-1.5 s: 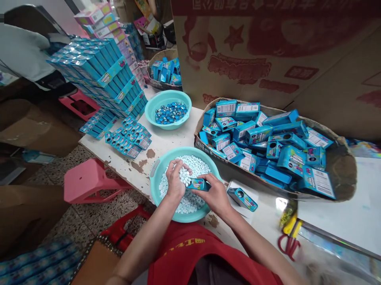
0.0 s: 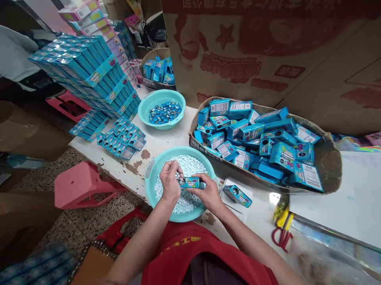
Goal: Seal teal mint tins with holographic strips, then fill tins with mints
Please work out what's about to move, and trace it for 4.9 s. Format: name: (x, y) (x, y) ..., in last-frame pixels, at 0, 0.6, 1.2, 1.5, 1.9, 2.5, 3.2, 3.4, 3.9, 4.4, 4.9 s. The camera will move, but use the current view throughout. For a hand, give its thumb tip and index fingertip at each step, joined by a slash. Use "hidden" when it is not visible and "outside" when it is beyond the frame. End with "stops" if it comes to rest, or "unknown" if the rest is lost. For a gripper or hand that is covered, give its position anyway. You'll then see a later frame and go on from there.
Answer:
teal mint tin: (190, 183) (191, 183) (266, 245) (262, 238) (256, 238) stops
teal mint tin: (238, 195) (238, 195) (238, 195) (238, 195) (238, 187) (208, 183) (242, 193) stops
left hand: (176, 159)/(177, 166) (176, 161)/(177, 166) (186, 180)/(186, 176) (186, 180)/(186, 177) (190, 175)/(192, 177) (187, 166)/(194, 168) (182, 172)/(185, 174) (180, 173)/(182, 174) (181, 176)/(182, 175) (190, 178)/(189, 179) (239, 191)/(244, 194)
right hand: (188, 186)/(192, 178) (191, 189)/(196, 180) (271, 251)/(279, 248) (257, 232)/(279, 223) (235, 190)/(243, 187) (207, 187)/(209, 179) (239, 198)/(248, 193) (240, 200)/(249, 193) (262, 204)/(265, 202) (266, 208)/(267, 207) (275, 220)/(275, 218)

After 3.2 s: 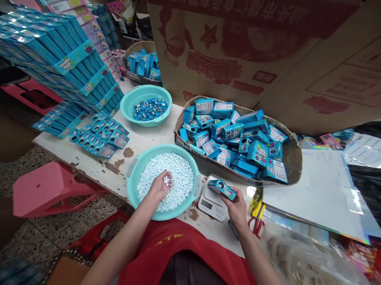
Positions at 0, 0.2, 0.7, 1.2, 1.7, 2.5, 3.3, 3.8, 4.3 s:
teal mint tin: (233, 228) (233, 228) (233, 228) (233, 228) (233, 228) (233, 228) (233, 228) (233, 228) (241, 231)
left hand: (167, 170)/(169, 173) (165, 172)/(167, 173) (166, 175)/(167, 173) (174, 177)/(174, 177) (220, 188)/(225, 190) (217, 170)/(216, 172) (204, 174)/(196, 177) (211, 174)/(208, 180) (216, 187)/(217, 185)
right hand: (220, 194)/(228, 188) (221, 196)/(229, 189) (240, 198)/(243, 196) (243, 202)/(244, 201) (250, 212)/(250, 210) (255, 221)/(255, 219) (228, 189)/(223, 185) (251, 188)/(248, 185) (248, 225)/(251, 216)

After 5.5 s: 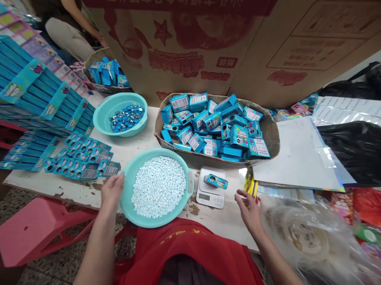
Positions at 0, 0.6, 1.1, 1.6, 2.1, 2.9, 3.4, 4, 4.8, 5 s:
teal mint tin: (215, 181) (215, 181) (215, 181) (218, 182) (217, 181) (116, 148) (118, 156) stops
teal mint tin: (239, 135) (239, 135) (239, 135) (239, 135) (239, 135) (237, 136) (215, 154) (179, 183) (160, 191) (159, 188)
left hand: (125, 175)/(125, 178) (171, 186)/(171, 186) (204, 180)/(209, 178) (211, 178)/(218, 177) (215, 177)/(213, 179) (114, 154)/(114, 154) (155, 175)/(153, 169) (163, 184)/(163, 186) (133, 174)/(139, 180) (135, 171)/(139, 178)
right hand: (236, 194)/(237, 192) (231, 194)/(232, 192) (224, 189)/(226, 183) (234, 186)/(236, 182) (238, 179)/(238, 175) (224, 142)/(234, 130) unknown

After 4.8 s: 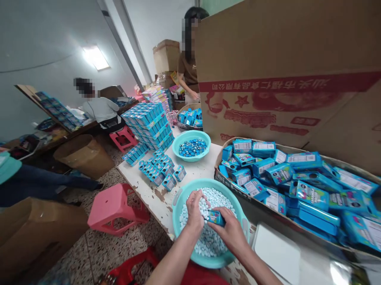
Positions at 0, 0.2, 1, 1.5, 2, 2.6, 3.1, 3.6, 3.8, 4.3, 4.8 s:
teal mint tin: (215, 217) (216, 213) (217, 210) (218, 212) (218, 213) (231, 211) (223, 213) (217, 215) (216, 214) stops
left hand: (201, 189)/(202, 197) (203, 188)/(203, 195) (202, 184)/(204, 191) (203, 185)/(207, 191) (207, 186)/(210, 192) (202, 205)/(199, 203) (205, 198)/(204, 205) (203, 185)/(203, 190) (204, 184)/(204, 189) (208, 186)/(208, 191) (204, 181)/(204, 190)
right hand: (210, 221)/(210, 211) (211, 219)/(211, 209) (211, 214)/(213, 204) (211, 217)/(214, 205) (212, 218)/(215, 207) (229, 216)/(232, 208) (221, 215)/(224, 207) (214, 215)/(216, 206) (215, 216)/(216, 206) (214, 215)/(216, 204) (211, 216)/(215, 205)

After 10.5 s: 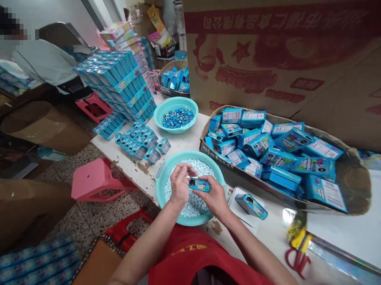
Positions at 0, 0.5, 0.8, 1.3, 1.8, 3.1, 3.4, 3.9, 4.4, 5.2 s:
teal mint tin: (199, 184) (210, 186) (212, 183) (202, 191) (202, 188) (200, 188) (206, 195) (304, 245) (284, 243) (283, 243)
left hand: (184, 165)/(189, 167) (197, 188)/(192, 183) (195, 180)/(193, 184) (190, 165)/(189, 169) (192, 165)/(189, 167) (194, 165)/(195, 173) (186, 163)/(185, 168) (197, 179)/(194, 178) (235, 194)/(237, 195) (252, 189)/(256, 189)
right hand: (195, 189)/(199, 180) (207, 188)/(212, 180) (207, 185)/(212, 179) (197, 192)/(199, 184) (198, 191)/(200, 183) (195, 191)/(196, 183) (201, 200)/(207, 190) (299, 243)/(312, 242) (282, 242)/(292, 244) (281, 241)/(290, 244)

